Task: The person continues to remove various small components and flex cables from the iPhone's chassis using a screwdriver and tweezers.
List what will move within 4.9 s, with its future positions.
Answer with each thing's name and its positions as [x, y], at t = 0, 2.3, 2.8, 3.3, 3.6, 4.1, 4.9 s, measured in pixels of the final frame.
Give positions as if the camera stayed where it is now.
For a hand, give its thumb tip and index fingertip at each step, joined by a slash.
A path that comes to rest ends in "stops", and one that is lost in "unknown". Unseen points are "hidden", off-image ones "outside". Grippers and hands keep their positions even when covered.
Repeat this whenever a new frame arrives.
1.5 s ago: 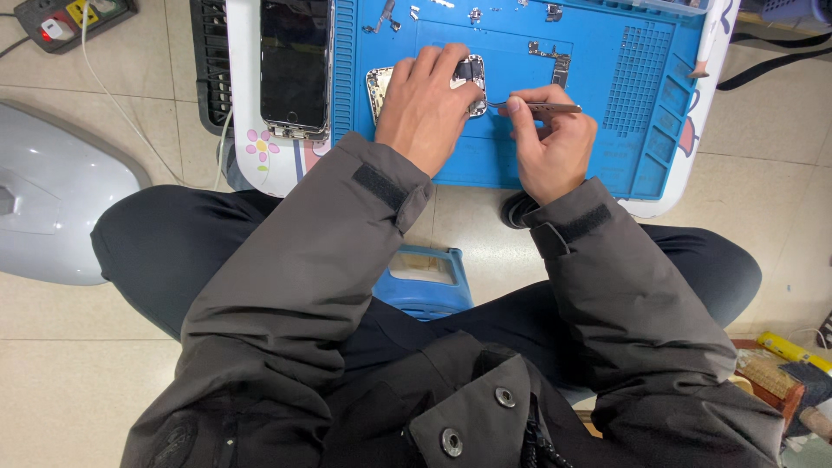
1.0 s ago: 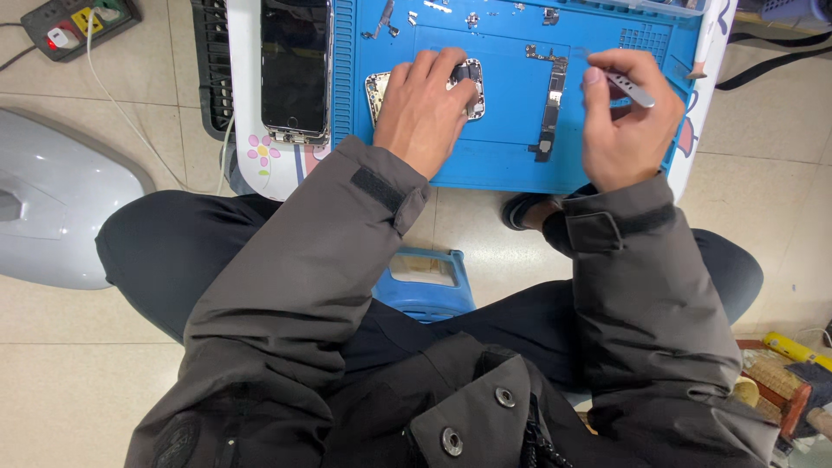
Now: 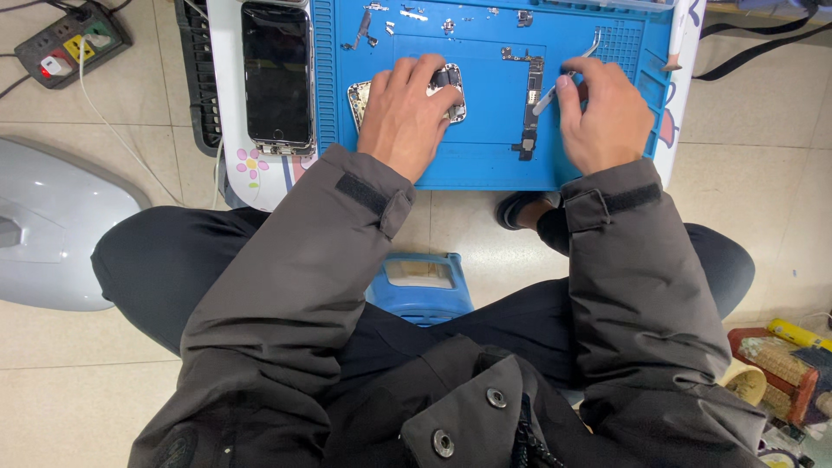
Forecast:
grey precision screwdriver: hidden hidden hidden hidden [522, 96] [513, 92] [505, 96]

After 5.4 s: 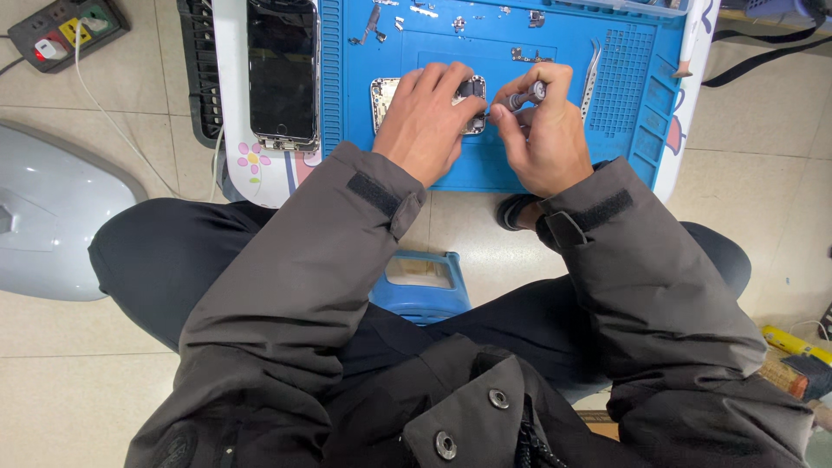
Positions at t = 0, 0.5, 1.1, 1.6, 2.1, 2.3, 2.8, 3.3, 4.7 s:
grey precision screwdriver: [519, 97] [517, 100] [508, 106] [497, 111] stops
right hand: [498, 108]/[524, 90] [496, 112]/[520, 91] [484, 115]/[508, 94] [495, 100]/[508, 115] [502, 92]/[496, 94] [494, 95]/[499, 94] [490, 94]/[503, 98] [496, 87]/[501, 95] [499, 83]/[497, 89]

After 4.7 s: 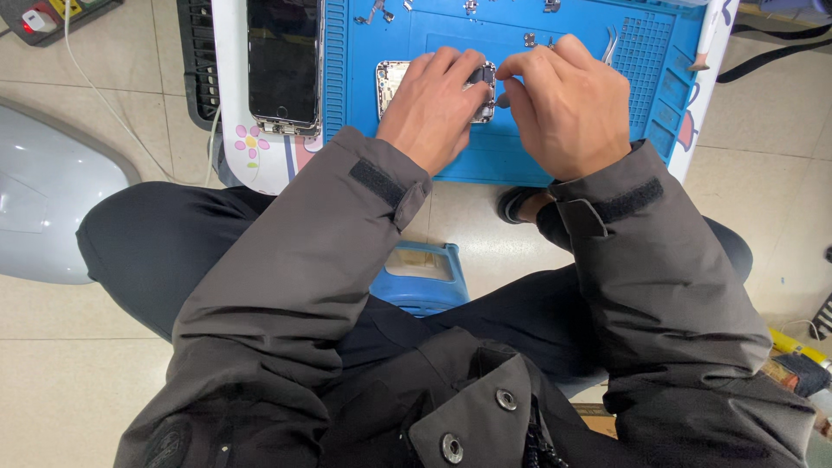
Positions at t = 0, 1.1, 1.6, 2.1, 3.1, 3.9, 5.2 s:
grey precision screwdriver: [504, 100] [508, 98] [514, 94] [514, 94] [518, 94] [510, 97] [525, 89]
right hand: [512, 69]/[510, 76] [525, 71]/[512, 66] [521, 81]/[517, 60] [520, 83]/[517, 69] [511, 81]/[522, 84] [518, 68]/[514, 71] [537, 66]/[532, 50]

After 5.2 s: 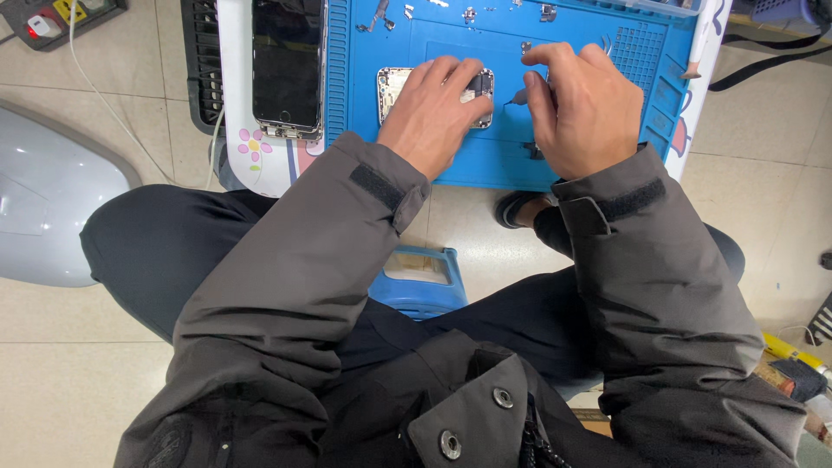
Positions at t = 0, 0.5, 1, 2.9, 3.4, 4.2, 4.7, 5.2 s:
small black phone component with flex tab: [534, 151] [534, 151] [534, 151] [534, 151] [538, 145] [539, 146] [534, 152] [549, 140]
left hand: [456, 116]/[479, 107] [463, 120]/[480, 112] [467, 123]/[486, 107] [462, 126]/[477, 90] [468, 130]/[504, 96] [454, 154]/[474, 102] [526, 166]/[530, 138] [539, 141]/[543, 136]
right hand: [534, 73]/[529, 58] [532, 73]/[529, 58] [524, 66]/[529, 45] outside [535, 154]/[543, 128] [540, 153]/[554, 134] [542, 155]/[550, 151] [552, 138]/[564, 138]

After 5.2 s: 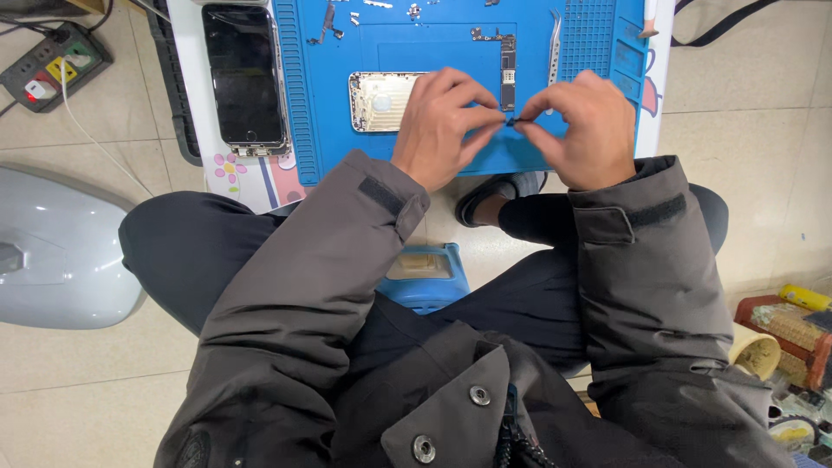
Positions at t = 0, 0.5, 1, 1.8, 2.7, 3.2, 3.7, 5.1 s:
small black phone component with flex tab: [512, 121] [538, 86] [507, 86] [451, 85] [450, 85] stops
left hand: [501, 124]/[504, 118] [485, 103]/[483, 102] [432, 104]/[433, 95] [436, 88]/[433, 78] [434, 72]/[427, 78] [434, 67]/[430, 71] [436, 78]/[428, 70] [436, 79]/[428, 67]
right hand: [516, 119]/[526, 117] [540, 91]/[554, 89] [514, 84]/[515, 76] [458, 70]/[444, 45] [461, 91]/[459, 77] [454, 85]/[451, 80] [455, 85]/[456, 79] [457, 85]/[464, 79]

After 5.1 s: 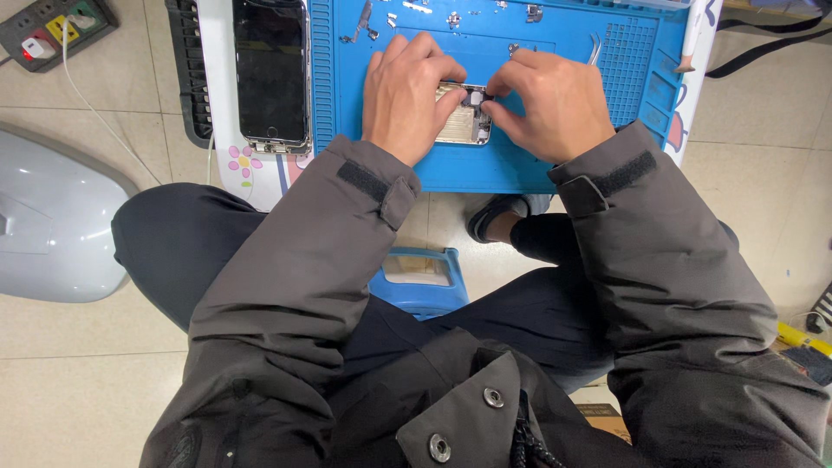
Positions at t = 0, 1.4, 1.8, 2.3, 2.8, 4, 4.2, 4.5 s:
left hand: [465, 90]/[459, 77] [465, 90]/[462, 80] [469, 89]/[461, 80] [468, 90]/[459, 81] [449, 102]/[453, 107] [461, 105]/[459, 107] stops

